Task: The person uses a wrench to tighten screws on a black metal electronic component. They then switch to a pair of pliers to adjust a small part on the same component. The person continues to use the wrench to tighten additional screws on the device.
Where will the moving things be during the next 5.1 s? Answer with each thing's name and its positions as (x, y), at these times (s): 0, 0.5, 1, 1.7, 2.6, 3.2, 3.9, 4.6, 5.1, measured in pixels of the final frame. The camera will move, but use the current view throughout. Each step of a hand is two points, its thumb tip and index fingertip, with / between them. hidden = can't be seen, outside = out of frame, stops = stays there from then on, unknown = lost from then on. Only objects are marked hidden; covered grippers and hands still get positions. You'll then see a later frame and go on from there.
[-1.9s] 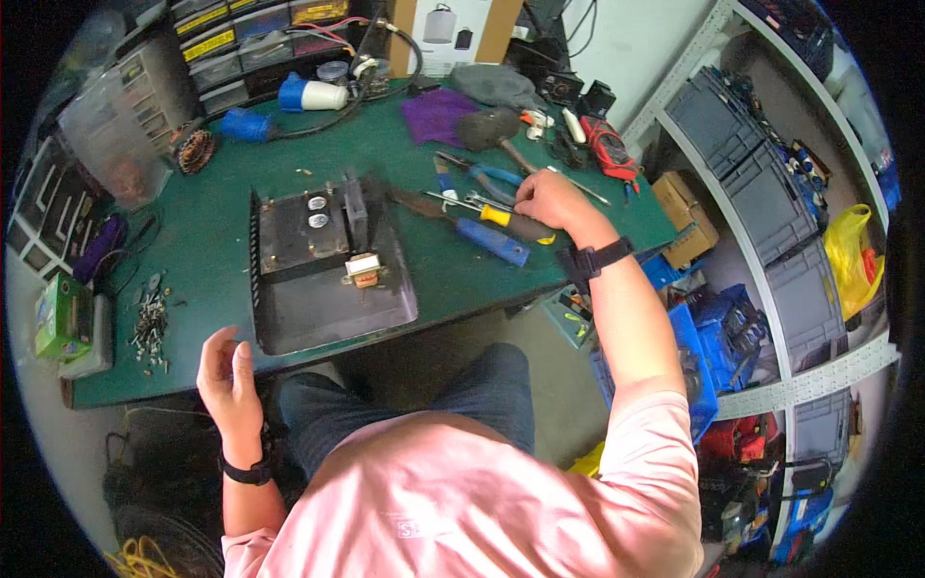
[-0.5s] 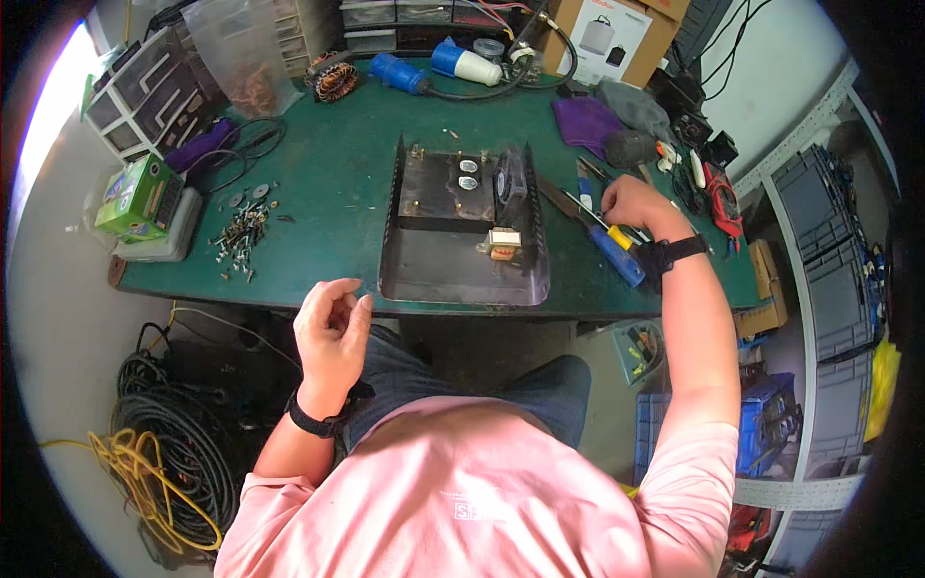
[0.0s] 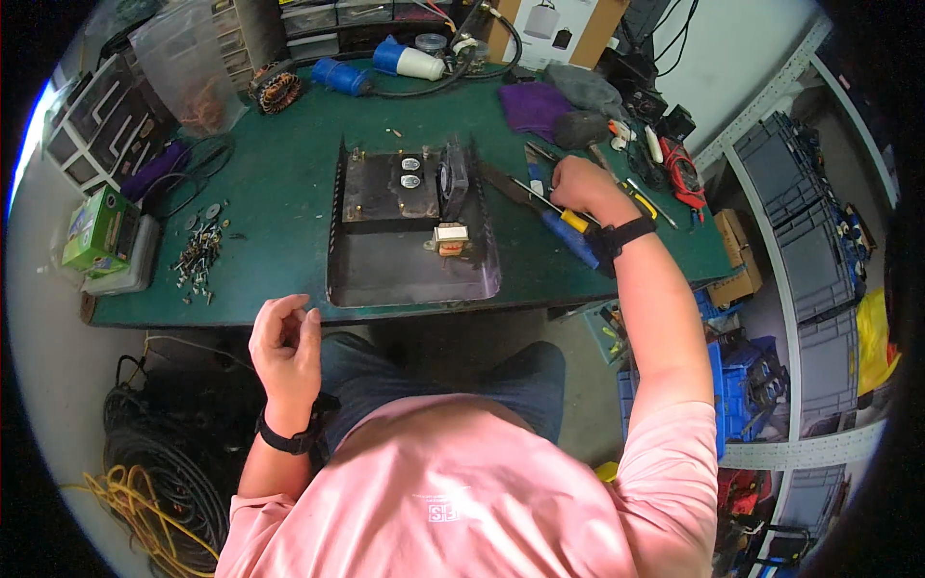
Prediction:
silver ring wrench: hidden (609, 172) (518, 261) (439, 269) (427, 260) (412, 255) (496, 316) (548, 338) (512, 336)
black metal chassis with fan and transformer: (412, 225) (412, 225) (412, 225) (412, 225) (412, 225) (412, 225) (412, 225) (419, 240) (418, 246)
left hand: (312, 312)/(304, 303) (346, 317)/(349, 295) (470, 300)/(475, 302) (327, 250)/(319, 236) (338, 258)/(324, 237) (342, 258)/(328, 228) (335, 251)/(327, 236) (342, 283)/(348, 260) (361, 313)/(360, 289)
right hand: (560, 194)/(562, 188) (616, 107)/(605, 112) (566, 225)/(551, 217) (453, 283)/(433, 269) (425, 265)/(415, 253) (409, 256)/(394, 258) (466, 327)/(463, 291) (529, 393)/(527, 349) (527, 354)/(508, 340)

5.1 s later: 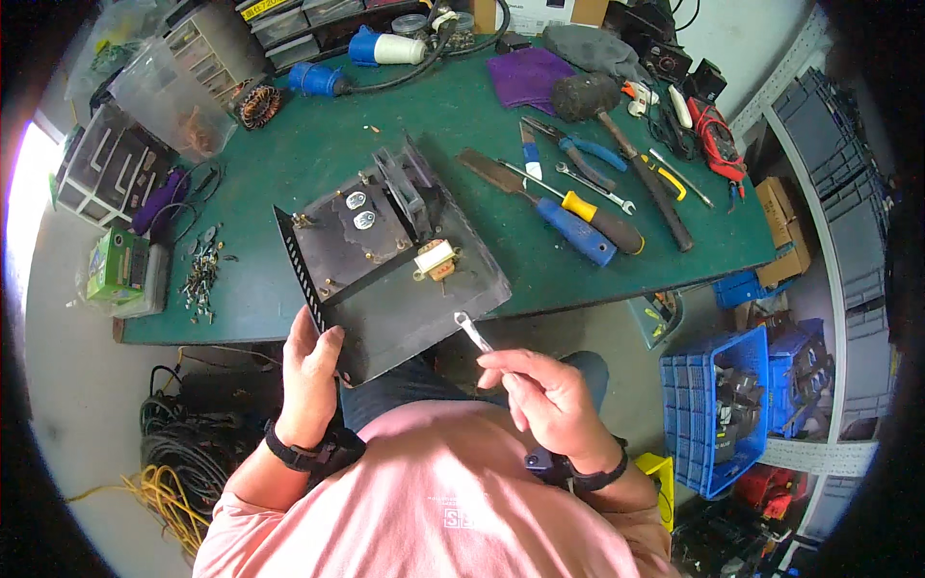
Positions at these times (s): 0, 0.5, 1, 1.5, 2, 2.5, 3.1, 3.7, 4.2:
silver ring wrench: (491, 355) (422, 299) (385, 302) (402, 303) (435, 296) (423, 304) (394, 306) (360, 287) (376, 294)
left hand: (336, 330)/(339, 303) (352, 327)/(347, 290) (355, 326)/(346, 292) (353, 328)/(345, 289) stops
right hand: (510, 376)/(486, 361) (426, 312)/(407, 284) (386, 310)/(375, 277) (398, 307)/(385, 281) (428, 308)/(411, 294) (420, 298)/(408, 302) (400, 289)/(374, 310) (375, 269)/(345, 285) (376, 275)/(362, 286)

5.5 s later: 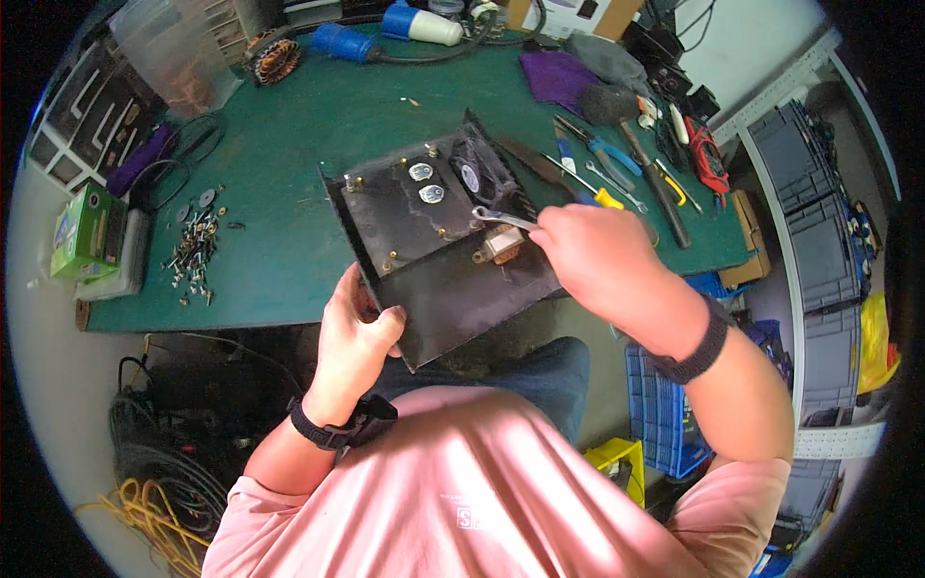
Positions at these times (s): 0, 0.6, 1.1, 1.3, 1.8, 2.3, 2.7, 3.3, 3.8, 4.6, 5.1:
silver ring wrench: (532, 227) (551, 243) (574, 241) (580, 230) (592, 199) (430, 304) (426, 317) (427, 317) (433, 312) (449, 268) (445, 261)
left hand: (399, 310)/(386, 261) (403, 307)/(382, 265) (390, 298)/(341, 256) (397, 335)/(365, 301) (416, 338)/(415, 333) (414, 343)/(429, 330) (418, 350)/(434, 341) (431, 365)/(436, 339) (433, 362)/(438, 341) (430, 364)/(434, 345) (426, 368)/(434, 334)
right hand: (550, 240)/(557, 243) (557, 251)/(566, 252) (579, 245)/(587, 252) (581, 236)/(588, 251) (582, 210)/(575, 229) (432, 303)/(423, 332) (425, 309)/(423, 345) (420, 300)/(425, 344) (421, 298)/(434, 345) (442, 271)/(481, 288) (443, 262)/(473, 263)

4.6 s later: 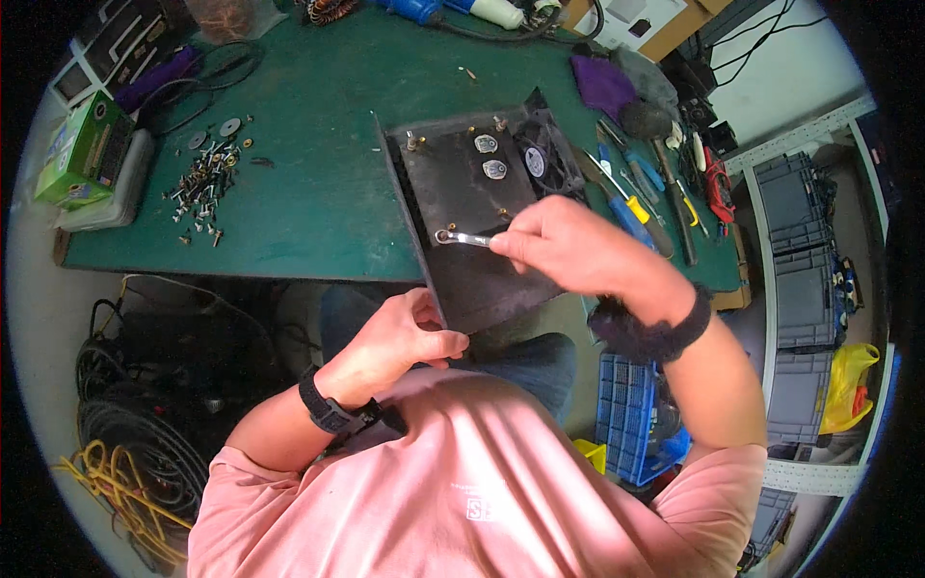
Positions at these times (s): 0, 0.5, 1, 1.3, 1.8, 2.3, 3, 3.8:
silver ring wrench: (500, 244) (502, 236) (468, 294) (472, 292) (499, 233) (505, 251) (468, 293) (524, 229)
right hand: (495, 246)/(526, 270) (503, 237)/(526, 243) (464, 282)/(460, 325) (466, 286)/(467, 324) (506, 235)/(526, 236) (506, 257)/(528, 267) (467, 283)/(463, 320) (528, 239)/(553, 251)

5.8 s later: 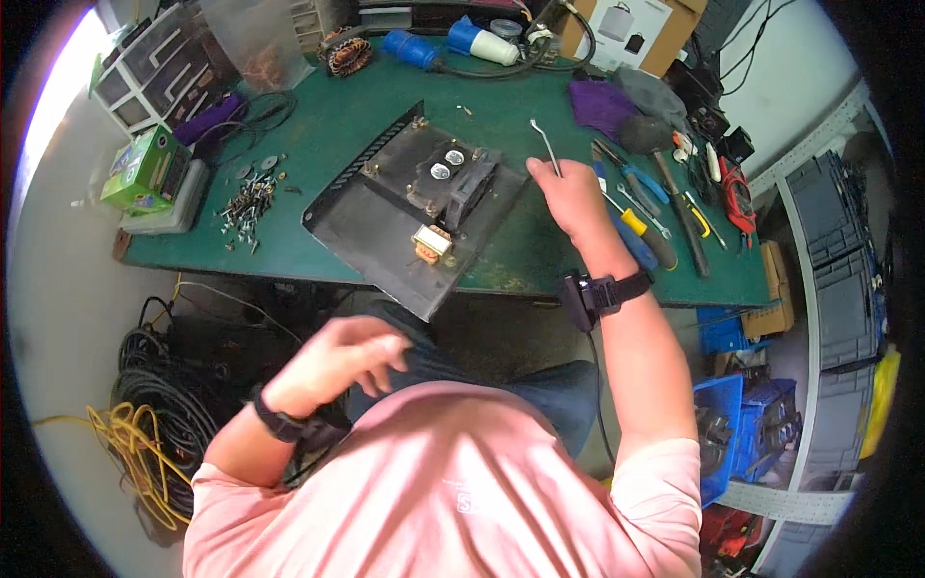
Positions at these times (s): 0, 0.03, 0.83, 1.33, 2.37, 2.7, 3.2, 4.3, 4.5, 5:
silver ring wrench: (555, 162) (556, 162) (571, 184) (516, 292) (496, 289) (490, 292) (469, 305) (518, 274) (517, 279) (513, 239)
black metal chassis with fan and transformer: (416, 199) (418, 199) (419, 208) (422, 212) (433, 211) stops
left hand: (396, 341)/(402, 351) (403, 338)/(413, 347) (345, 292)/(385, 311) (290, 247)/(332, 264) (402, 268)/(426, 293) (407, 272)/(423, 296) (422, 288)/(425, 315) stops
right hand: (532, 163)/(545, 185) (533, 162)/(545, 184) (548, 194)/(545, 219) (489, 307)/(483, 308) (502, 289)/(491, 311) (491, 285)/(485, 315) (469, 294)/(456, 328) (518, 271)/(540, 305) (518, 275)/(537, 305) (506, 248)/(512, 275)

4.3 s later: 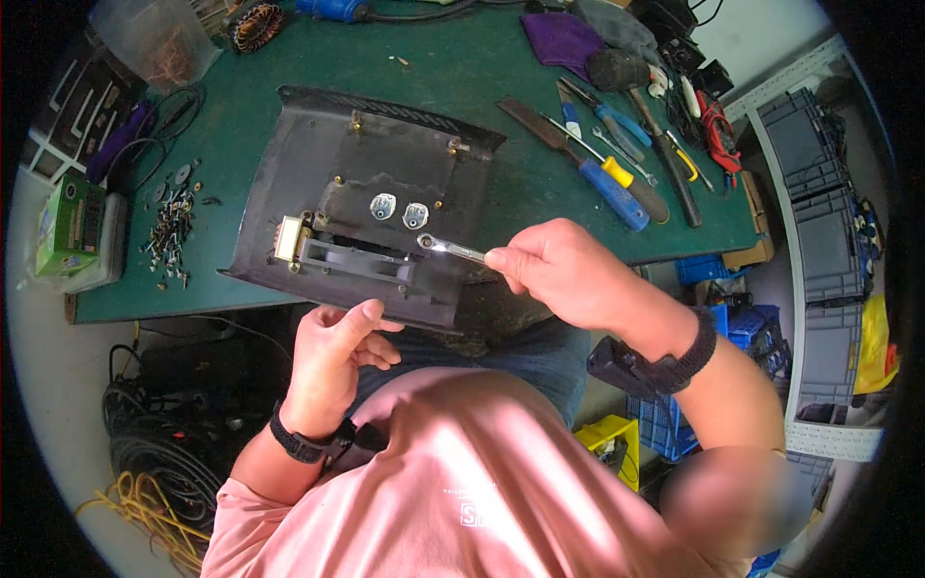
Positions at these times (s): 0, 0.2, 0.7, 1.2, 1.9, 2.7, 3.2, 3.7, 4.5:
silver ring wrench: (488, 260) (488, 265) (477, 218) (464, 221) (462, 217) (479, 278) (462, 295) (468, 295) (484, 242)
left hand: (373, 302)/(390, 327) (373, 302)/(390, 328) (373, 300)/(390, 326) (373, 297)/(389, 324) (370, 300)/(386, 326) (367, 294)/(378, 309) (368, 295)/(384, 319) (375, 300)/(387, 324) (376, 299)/(388, 329)
right hand: (488, 258)/(520, 293) (489, 262)/(516, 292) (470, 231)/(481, 262) (430, 237)/(435, 258) (428, 235)/(442, 252) (477, 272)/(480, 314) (451, 279)/(455, 321) (454, 281)/(464, 328) (472, 241)/(513, 270)

